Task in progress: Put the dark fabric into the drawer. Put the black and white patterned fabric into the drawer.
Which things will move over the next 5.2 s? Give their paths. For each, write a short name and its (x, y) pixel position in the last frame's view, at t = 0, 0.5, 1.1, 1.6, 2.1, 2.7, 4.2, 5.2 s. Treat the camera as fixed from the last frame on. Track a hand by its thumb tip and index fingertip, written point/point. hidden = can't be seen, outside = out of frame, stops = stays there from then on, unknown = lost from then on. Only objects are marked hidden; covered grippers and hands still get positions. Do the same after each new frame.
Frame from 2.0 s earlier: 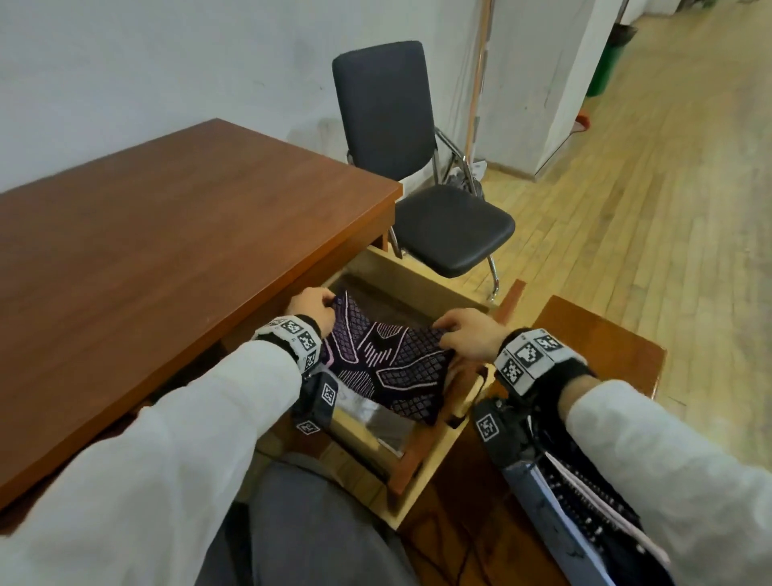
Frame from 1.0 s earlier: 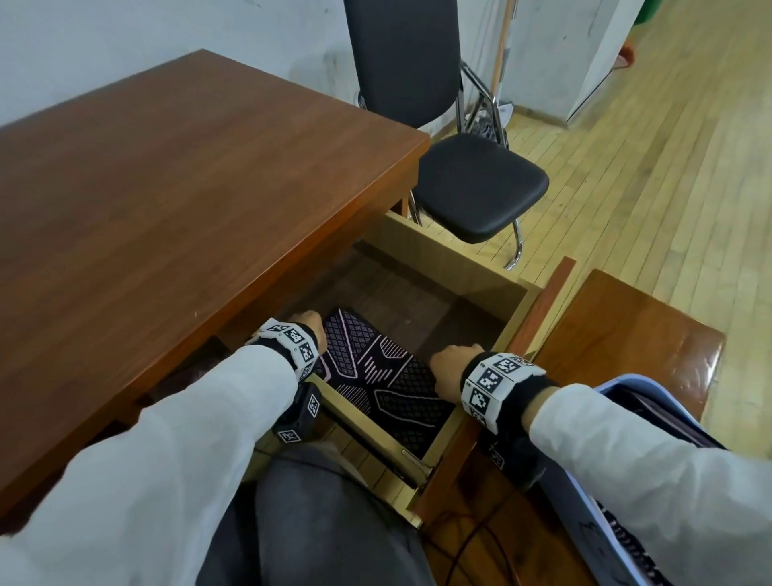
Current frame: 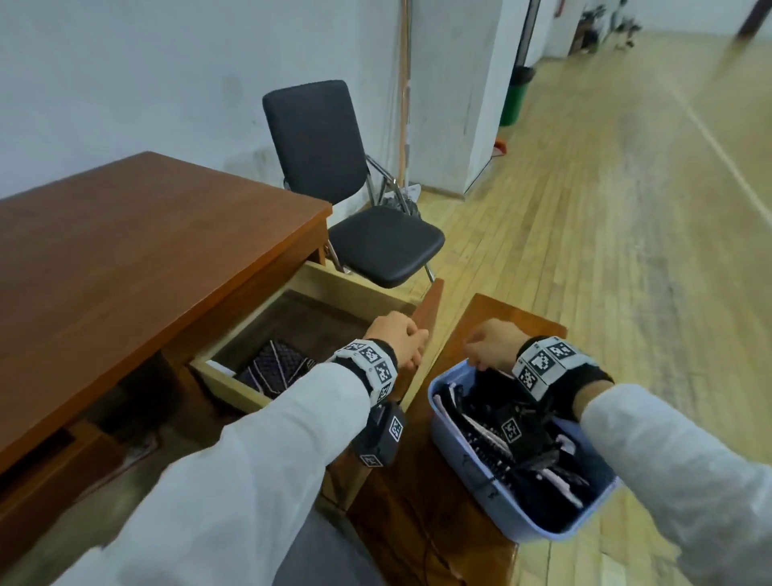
dark navy fabric: hidden (516, 399) (546, 372) (453, 366) (370, 322) (296, 320) (294, 360) (287, 379)
left hand: (426, 330)/(422, 350) (460, 382)/(458, 386) (489, 386)/(472, 358) (442, 319)/(442, 315) (324, 313)/(316, 313) (284, 317)/(279, 310) (256, 357)/(257, 345) (421, 341)/(421, 345)
right hand: (467, 349)/(470, 360) (510, 424)/(515, 418) (520, 324)/(509, 338) (440, 308)/(441, 320) (428, 304)/(428, 314) (363, 332)/(360, 337) (343, 349)/(342, 350) (482, 417)/(492, 420)

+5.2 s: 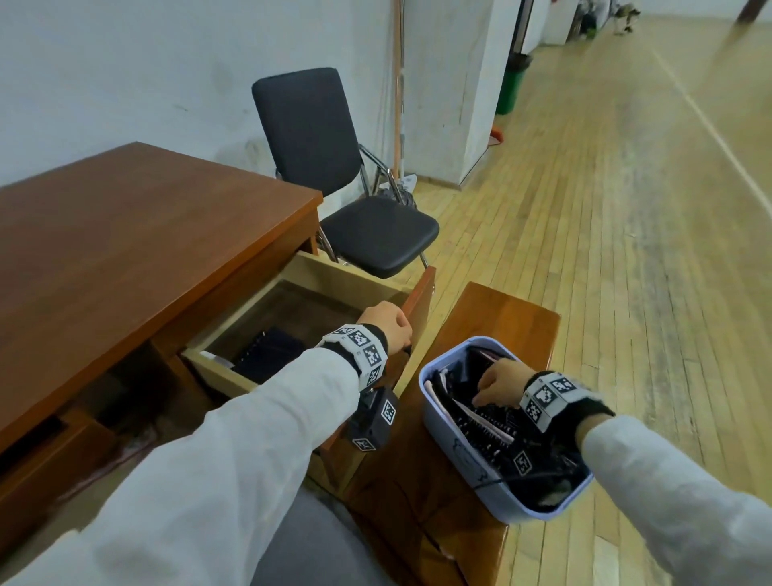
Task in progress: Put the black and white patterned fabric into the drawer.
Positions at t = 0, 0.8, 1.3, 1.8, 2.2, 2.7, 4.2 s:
black and white patterned fabric: hidden (482, 384) (499, 375) (420, 328) (323, 301) (280, 327) (275, 353)
left hand: (410, 327)/(410, 331) (398, 325)/(399, 330) (407, 326)/(410, 324) (399, 277)/(395, 290) (297, 260)/(294, 273) (259, 323)/(254, 316) (274, 330)/(276, 320)
right hand: (471, 402)/(482, 404) (478, 405)/(488, 414) (500, 332)/(496, 354) (425, 283)/(415, 298) (392, 314)/(393, 313) (339, 330)/(338, 325) (341, 326)/(338, 328)

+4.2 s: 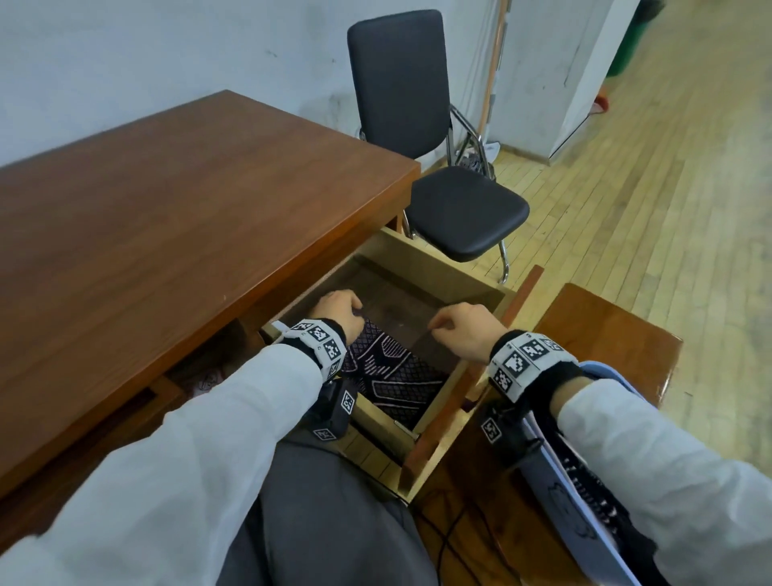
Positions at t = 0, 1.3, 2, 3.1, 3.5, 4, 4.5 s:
black and white patterned fabric: hidden (602, 416) (685, 422) (399, 347) (381, 357) stops
left hand: (357, 318)/(359, 307) (512, 341)/(512, 333) (553, 376)/(536, 321) (353, 296)/(358, 285) (341, 305)/(346, 298) (324, 325)/(325, 317) (332, 327)/(326, 312)
right hand: (435, 328)/(429, 328) (604, 404)/(608, 389) (669, 290)/(668, 325) (445, 336)/(455, 314) (424, 363)/(435, 345) (431, 370)/(434, 370) (434, 367)/(432, 365)

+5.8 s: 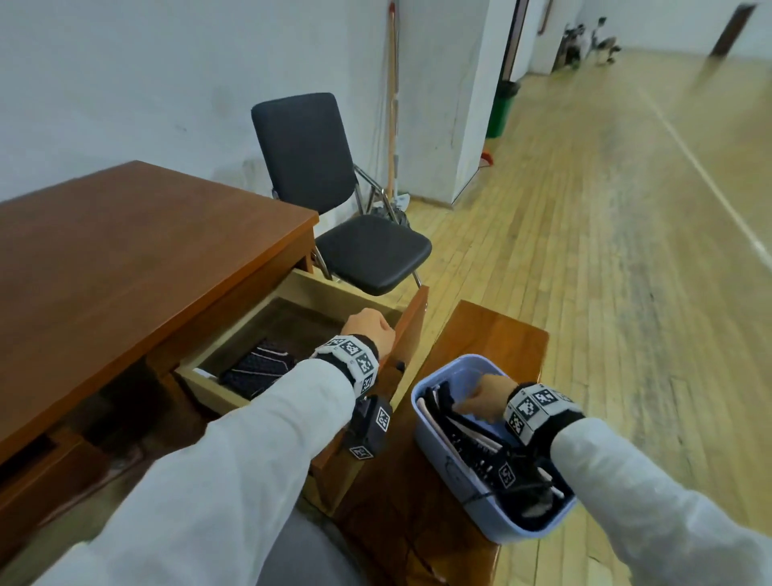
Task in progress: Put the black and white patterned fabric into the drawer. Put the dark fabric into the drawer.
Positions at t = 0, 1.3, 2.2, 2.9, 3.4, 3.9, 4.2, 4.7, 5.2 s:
black fabric with white lines: hidden (463, 410) (364, 326) (260, 326) (254, 330) (254, 333) (259, 331) (265, 339) (276, 368)
left hand: (386, 326)/(386, 336) (399, 325)/(399, 327) (360, 284)/(358, 294) (248, 338)/(251, 327) (232, 356)/(245, 356) (238, 360)/(251, 353) (239, 358)/(256, 346) (244, 372)/(236, 370) (303, 332)/(298, 322)
right hand: (457, 407)/(477, 421) (467, 416)/(474, 419) (395, 332)/(399, 329) (329, 361)/(335, 344) (326, 376)/(333, 367) (341, 389)/(345, 377) (337, 387)/(343, 389) (331, 379)/(336, 379) (414, 358)/(426, 372)

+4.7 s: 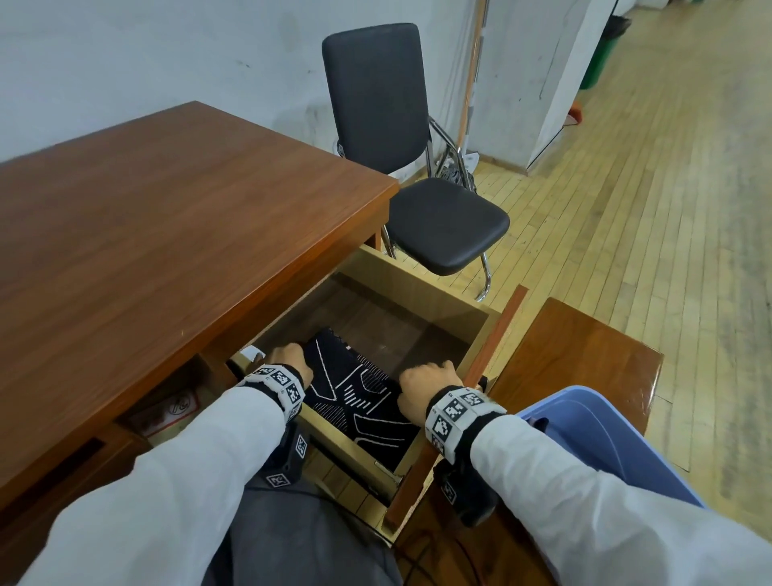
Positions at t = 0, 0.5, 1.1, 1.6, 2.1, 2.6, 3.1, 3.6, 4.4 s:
black fabric with white lines: (356, 394) outside outside outside outside outside hidden hidden hidden
dark navy fabric: hidden hidden (549, 444) (585, 432) (485, 366) (407, 346) (364, 378) (350, 391) (358, 395)
left hand: (302, 366)/(293, 361) (377, 338)/(370, 321) (464, 363)/(457, 343) (475, 362)/(467, 340) (459, 301)/(447, 329) (348, 276)/(348, 295) (309, 329)/(306, 316) (290, 363)/(291, 339) (304, 352)/(303, 328)
right hand: (402, 393)/(405, 390) (516, 392)/(527, 410) (588, 472)/(591, 474) (603, 398)/(588, 402) (524, 331)/(492, 332) (460, 367)/(472, 378) (409, 363)/(412, 367) (419, 405)/(419, 392) (410, 368)/(413, 358)

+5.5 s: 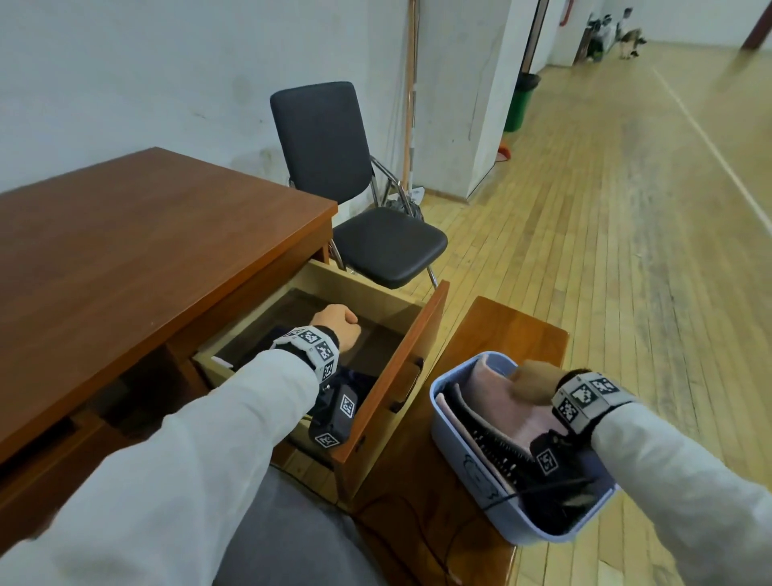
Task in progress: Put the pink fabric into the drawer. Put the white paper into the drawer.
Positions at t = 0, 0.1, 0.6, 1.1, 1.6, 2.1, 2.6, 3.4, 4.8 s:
pink fabric: (507, 405) (508, 399) (432, 343) (359, 319) (357, 334) (357, 347) (366, 359) stops
white patterned sheet: hidden hidden hidden hidden hidden hidden hidden (483, 410) (379, 314)
left hand: (355, 327)/(354, 320) (364, 329)/(365, 321) (380, 279)/(387, 307) (316, 280)/(309, 288) (313, 306)/(309, 295) (312, 322)/(323, 316) (317, 319)/(325, 313) (368, 304)/(373, 302) (338, 250)/(339, 271)
right hand: (515, 381)/(517, 398) (510, 361)/(508, 376) (425, 301)/(402, 300) (400, 316)/(405, 319) (392, 311)/(386, 299) (392, 329)/(396, 337) (380, 314)/(377, 318) (493, 417)/(507, 425) (414, 318)/(424, 330)

